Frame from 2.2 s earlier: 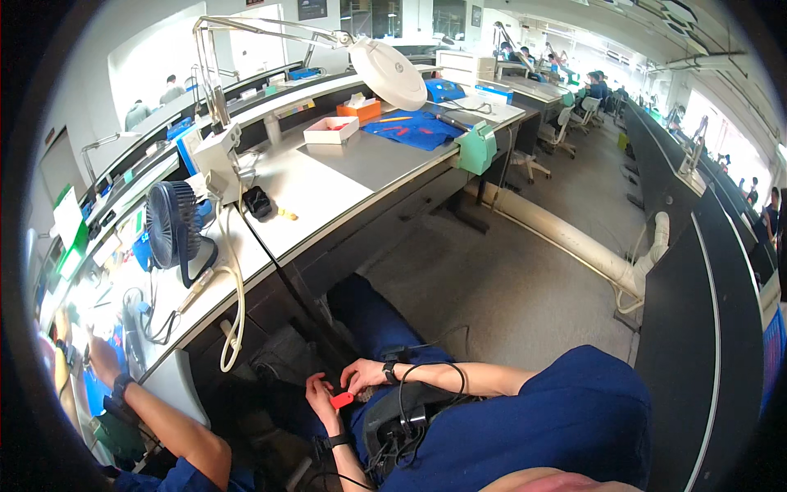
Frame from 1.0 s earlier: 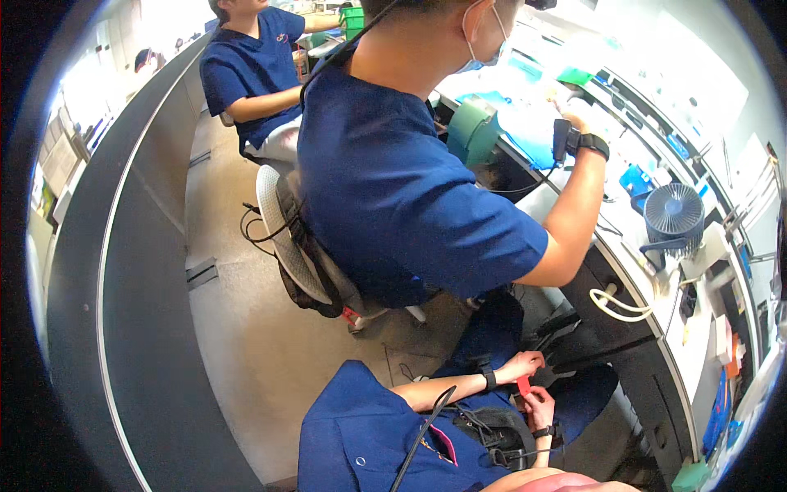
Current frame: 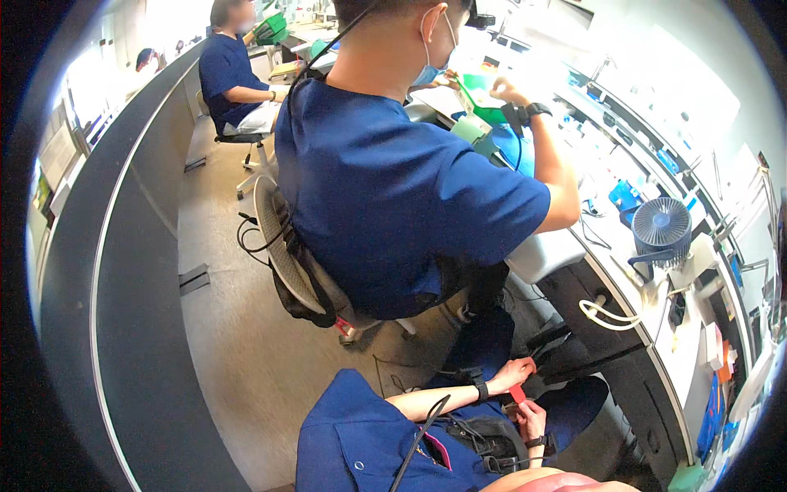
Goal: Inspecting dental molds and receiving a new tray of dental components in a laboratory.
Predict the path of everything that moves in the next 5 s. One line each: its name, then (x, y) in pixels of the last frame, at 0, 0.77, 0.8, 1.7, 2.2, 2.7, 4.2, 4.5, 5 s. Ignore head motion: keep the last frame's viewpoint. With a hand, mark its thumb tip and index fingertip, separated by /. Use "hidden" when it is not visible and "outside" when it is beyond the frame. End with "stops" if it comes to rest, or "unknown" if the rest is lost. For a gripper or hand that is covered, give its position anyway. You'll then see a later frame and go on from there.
red plastic clip: (518, 394) (510, 396) (510, 395) (509, 393) (510, 396) (512, 394) (510, 397) (502, 386) (503, 387)
left hand: (531, 366)/(533, 371) (527, 371)/(529, 376) (527, 370)/(529, 375) (524, 372)/(528, 375) (527, 373)/(530, 378) (527, 371)/(530, 377) (520, 378)/(526, 374) (522, 361)/(523, 368) (521, 363)/(523, 370)

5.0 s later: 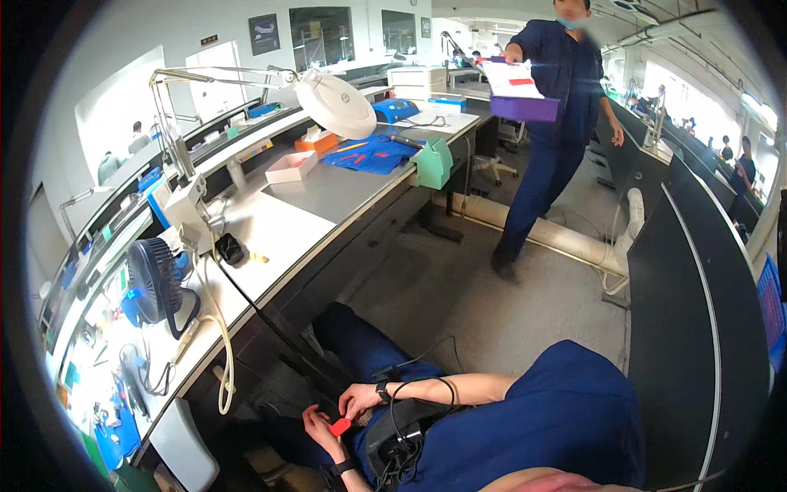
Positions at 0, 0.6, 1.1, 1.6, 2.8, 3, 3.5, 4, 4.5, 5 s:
red plastic clip: (339, 427) (344, 426) (343, 425) (345, 421) (342, 424) (341, 425) (338, 429) (339, 446) (350, 432) (359, 431)
purple tray with dental molds: (524, 107) (524, 107) (524, 107) (524, 107) (293, 235) (302, 232) (345, 325) (364, 364) (375, 361) (394, 368)
white paper form with red sticker: (513, 80) (513, 80) (513, 80) (513, 80) (289, 183) (294, 175) (285, 255) (299, 317) (311, 320) (355, 308)
right hand: (347, 419)/(343, 415) (407, 282)/(390, 293) (336, 277)/(338, 240) (303, 264)/(311, 222) (301, 253)/(315, 237) (314, 252)/(326, 238) (366, 341)/(370, 321) (386, 372)/(383, 359) (386, 338)/(365, 322) (365, 313)/(363, 317)

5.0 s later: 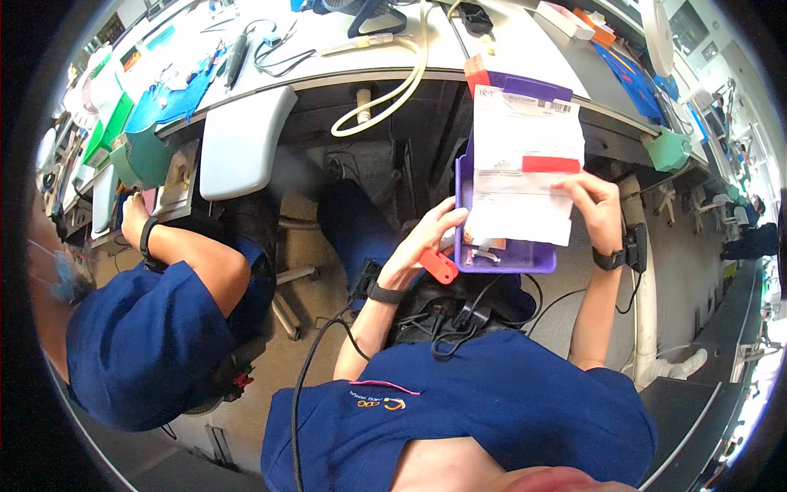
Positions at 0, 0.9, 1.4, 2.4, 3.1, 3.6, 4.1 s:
red plastic clip: (439, 266) (436, 265) (435, 263) (434, 254) (405, 244) (394, 219) (395, 219)
purple tray with dental molds: (505, 244) (502, 220) (501, 217) (498, 223) (537, 144) (335, 36) (313, 22)
white paper form with red sticker: (525, 167) (559, 78) (549, 78) (490, 147) (537, 51) outside outside
left hand: (465, 211)/(478, 202) (466, 212)/(478, 201) (464, 210)/(477, 200) (450, 204)/(465, 201) (423, 187)/(456, 182) (390, 202)/(399, 193) (392, 202)/(401, 193)
right hand: (567, 187)/(558, 187) (639, 114)/(617, 72) (622, 124)/(593, 83) (549, 205)/(544, 172) (601, 200)/(610, 197) (339, 31)/(347, 22) (322, 39)/(326, 16)

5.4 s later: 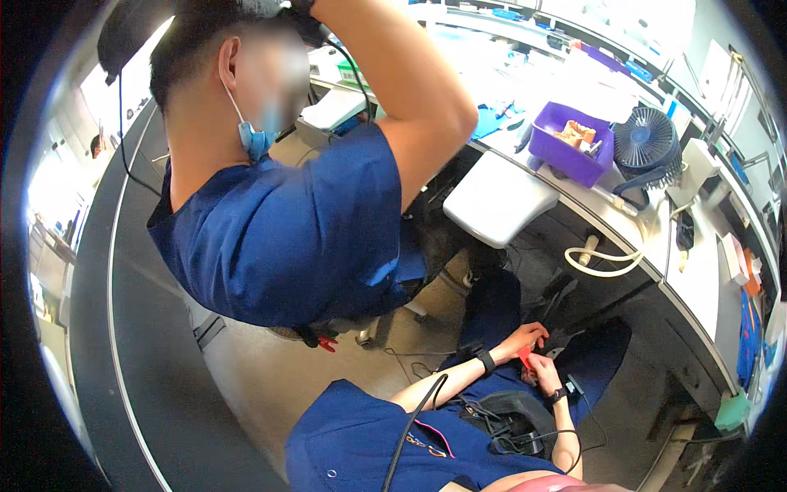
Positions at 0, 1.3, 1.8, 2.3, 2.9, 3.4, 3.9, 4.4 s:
red plastic clip: (526, 358) (525, 356) (525, 354) (527, 350) (523, 357) (544, 346) stops
left hand: (543, 333)/(547, 337) (542, 334)/(547, 338) (539, 333)/(547, 335) (538, 326)/(546, 329) (538, 330)/(544, 333) (534, 324)/(542, 325) (536, 319)/(543, 318) (541, 323)/(548, 322)
right hand: (531, 356)/(524, 366) (532, 361)/(526, 368) (534, 360)/(527, 366) (534, 359)/(526, 363) (532, 358)/(524, 367) (549, 348)/(540, 358) stops

